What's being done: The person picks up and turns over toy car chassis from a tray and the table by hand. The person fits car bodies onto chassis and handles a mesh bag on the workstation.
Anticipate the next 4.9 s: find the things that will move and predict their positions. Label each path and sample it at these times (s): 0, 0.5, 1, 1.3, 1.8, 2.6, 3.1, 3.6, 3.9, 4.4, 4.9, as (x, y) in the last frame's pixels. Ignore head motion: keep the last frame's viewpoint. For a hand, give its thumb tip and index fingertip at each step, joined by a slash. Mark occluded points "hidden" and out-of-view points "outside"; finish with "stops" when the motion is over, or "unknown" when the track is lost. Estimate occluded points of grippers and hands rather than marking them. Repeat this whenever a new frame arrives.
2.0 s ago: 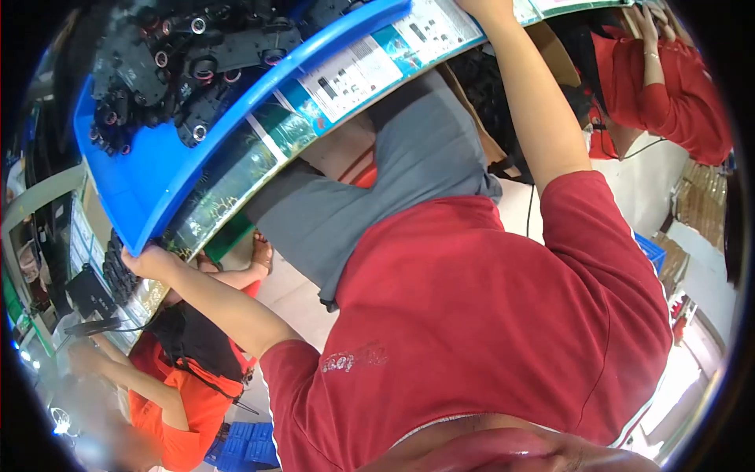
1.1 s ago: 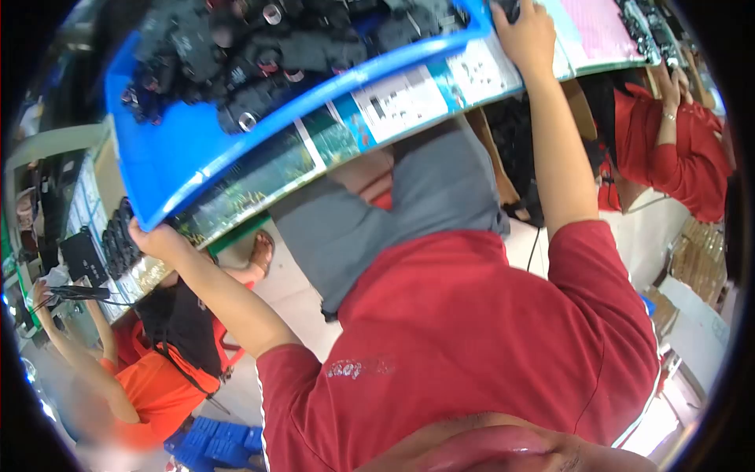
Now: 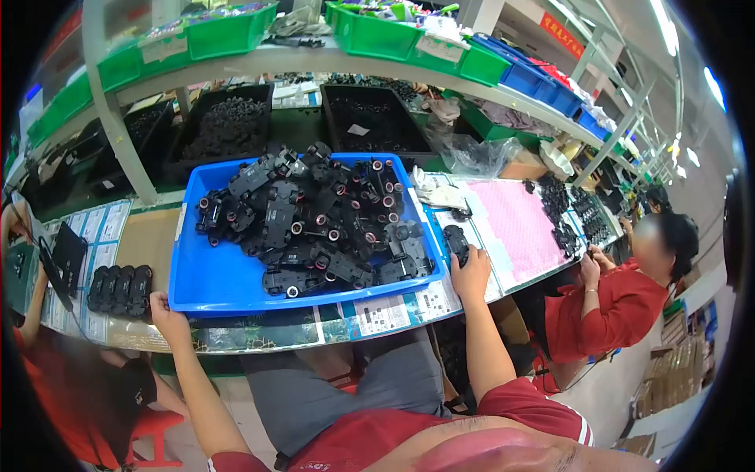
black toy car chassis: (457, 243) (456, 244) (455, 243) (456, 244) (455, 244) (455, 242) (453, 242) (476, 246) (526, 239) (519, 246) (404, 328)
black toy car body: hidden hidden hidden hidden hidden hidden (513, 249) (513, 249) (513, 249) (517, 249) (404, 330)
left hand: (173, 292)/(170, 298) (173, 293)/(170, 300) (174, 293)/(171, 299) (174, 291)/(171, 298) (173, 292)/(170, 298) (175, 296)/(171, 299) (170, 294)/(168, 295) (166, 290)/(165, 290) (166, 287)/(163, 288) (162, 290)/(159, 293) (364, 368)/(366, 358)
right hand: (456, 256)/(472, 246) (456, 256)/(471, 246) (456, 255)/(470, 245) (456, 254)/(471, 245) (456, 255)/(470, 245) (457, 255)/(472, 245) (453, 253)/(467, 243) (480, 260)/(491, 248) (528, 249)/(536, 238) (518, 256)/(529, 248) (422, 354)/(426, 329)

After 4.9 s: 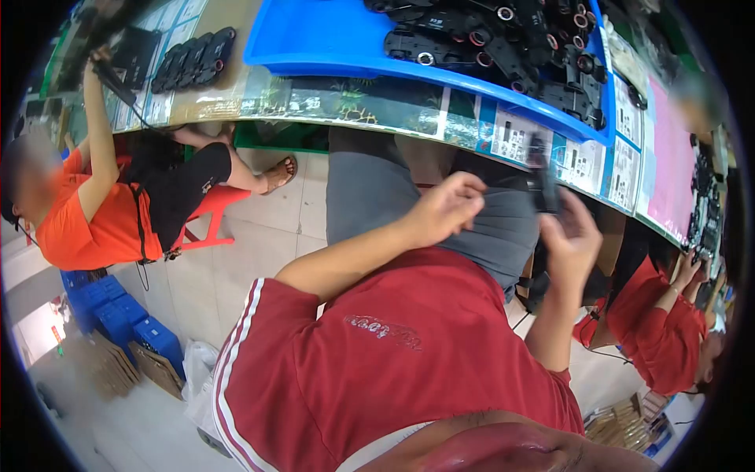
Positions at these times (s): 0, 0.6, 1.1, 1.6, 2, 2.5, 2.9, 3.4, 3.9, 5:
black toy car chassis: (543, 173) (234, 110) (243, 52) stops
black toy car body: (547, 176) (234, 112) (242, 55) stops
black toy car chassis: (584, 80) (584, 80) (584, 80) (584, 80) (584, 80) (561, 56) (631, 99) (616, 135) (619, 134) (621, 129)
left hand: (477, 196)/(482, 184) (251, 112)/(248, 98) (235, 65)/(230, 72) (227, 76)/(210, 86) (244, 59)/(256, 54) (249, 63)/(263, 58) (253, 68)/(260, 60) (237, 81)/(230, 77) outside unknown
right hand: (547, 218)/(564, 191) (583, 140)/(584, 148) (576, 138)/(577, 144) (576, 137)/(576, 145) (588, 144)/(584, 151) (546, 43)/(562, 32) (636, 122)/(635, 116) (623, 151)/(630, 155) (612, 140)/(631, 151) (605, 147)/(630, 145)

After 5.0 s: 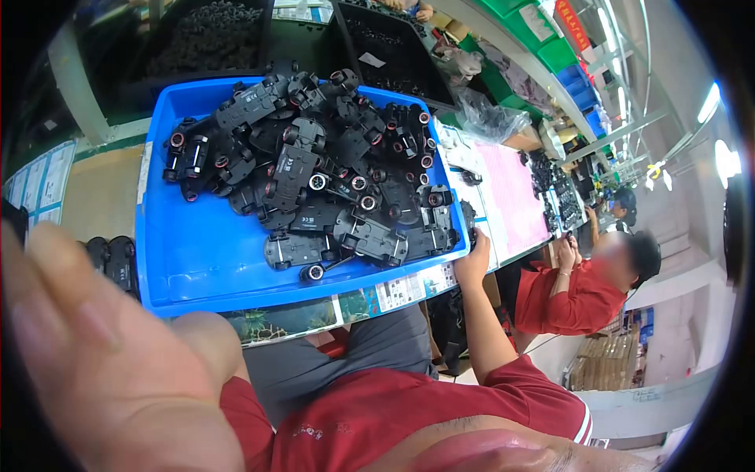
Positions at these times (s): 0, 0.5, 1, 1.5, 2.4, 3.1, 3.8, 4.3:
left hand: (257, 439)/(150, 288) (224, 383)/(130, 260) (137, 284)/(57, 188) (193, 265)/(101, 166) (267, 366)/(81, 218) (476, 344)/(491, 327) (414, 323)/(414, 317) (413, 323)/(411, 317)

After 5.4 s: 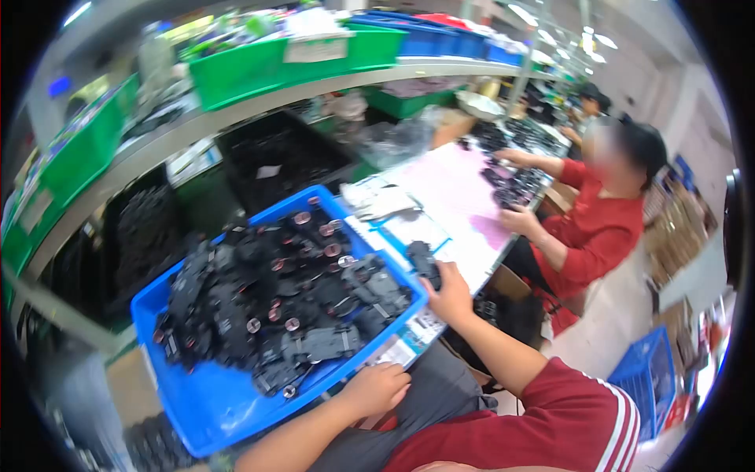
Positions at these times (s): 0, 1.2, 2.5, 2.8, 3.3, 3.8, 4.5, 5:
black toy car chassis: (425, 263) (433, 280) (466, 302) (372, 411) outside (129, 467) (126, 456) (126, 456)
black toy car body: hidden (487, 254) (466, 306) (372, 416) outside (130, 469) (126, 458) (126, 458)
left hand: (411, 392)/(409, 386) (406, 390)/(406, 385) (413, 387)/(411, 385) (381, 417)/(371, 402) outside outside outside (339, 402)/(340, 397)
right hand: (426, 281)/(440, 262) (450, 303)/(455, 279) (480, 315)/(483, 292) (411, 424)/(400, 401) (403, 325)/(401, 323) (404, 325)/(402, 319) (403, 327)/(401, 322) (400, 330)/(405, 328)

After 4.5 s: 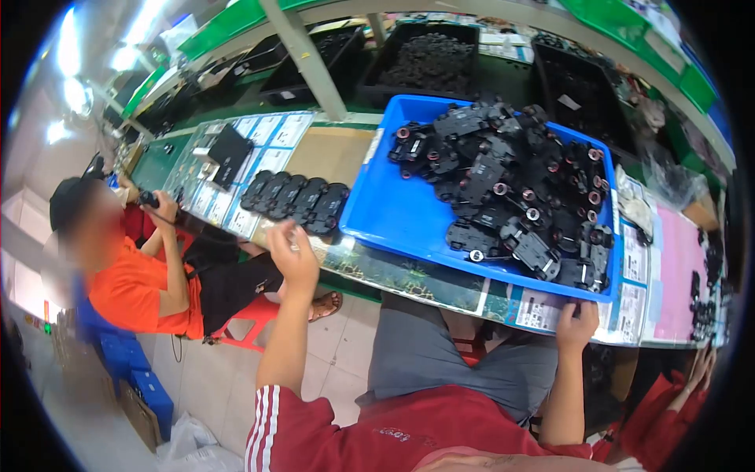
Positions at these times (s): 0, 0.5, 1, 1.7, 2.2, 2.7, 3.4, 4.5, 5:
left hand: (301, 229)/(294, 223) (496, 299)/(502, 297) (541, 331)/(549, 327) stops
right hand: (576, 303)/(578, 299) (573, 302)/(576, 305) (573, 303)/(577, 301) (573, 303)/(577, 297) (574, 303)/(578, 298) (574, 304)/(578, 299) (575, 303)/(579, 297) (599, 303)/(600, 303) (600, 246)/(610, 221)

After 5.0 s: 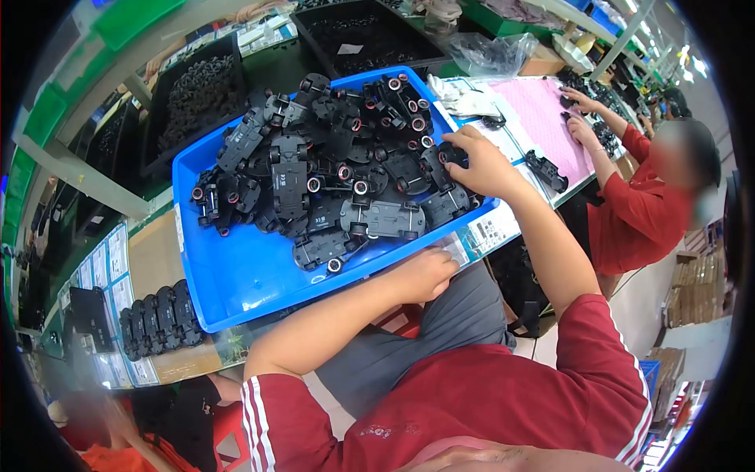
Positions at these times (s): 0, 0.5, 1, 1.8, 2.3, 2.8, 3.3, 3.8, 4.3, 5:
black toy car chassis: (454, 159) (512, 163) (520, 197) (548, 170) (521, 230) (310, 351) (126, 330) (122, 273) stops
black toy car body: (546, 171) (546, 171) (546, 171) (547, 171) (525, 230) (310, 354) (126, 332) (122, 275) stops
black toy car: hidden hidden hidden hidden hidden (144, 253) (144, 253) (144, 253) (145, 242) (265, 379)
black toy car chassis: hidden (439, 166) (439, 166) (439, 166) (439, 166) (439, 166) (439, 166) (439, 166) (437, 163) (498, 180)
left hand: (449, 280)/(452, 272) (449, 281)/(453, 273) (450, 279)/(456, 272) (453, 273)/(457, 267) (468, 296)/(464, 285) (328, 355)/(310, 336) (138, 329)/(126, 326) (121, 274)/(115, 285) (154, 251)/(138, 246) (283, 387)/(248, 352)
right hand: (454, 166)/(448, 136) (518, 156)/(531, 154) (526, 220)/(538, 206) (555, 188)/(559, 168) (523, 253)/(532, 228) (440, 286)/(441, 274) (457, 232)/(456, 227) (508, 201)/(508, 198) (433, 181)/(448, 145) (509, 180)/(510, 149)

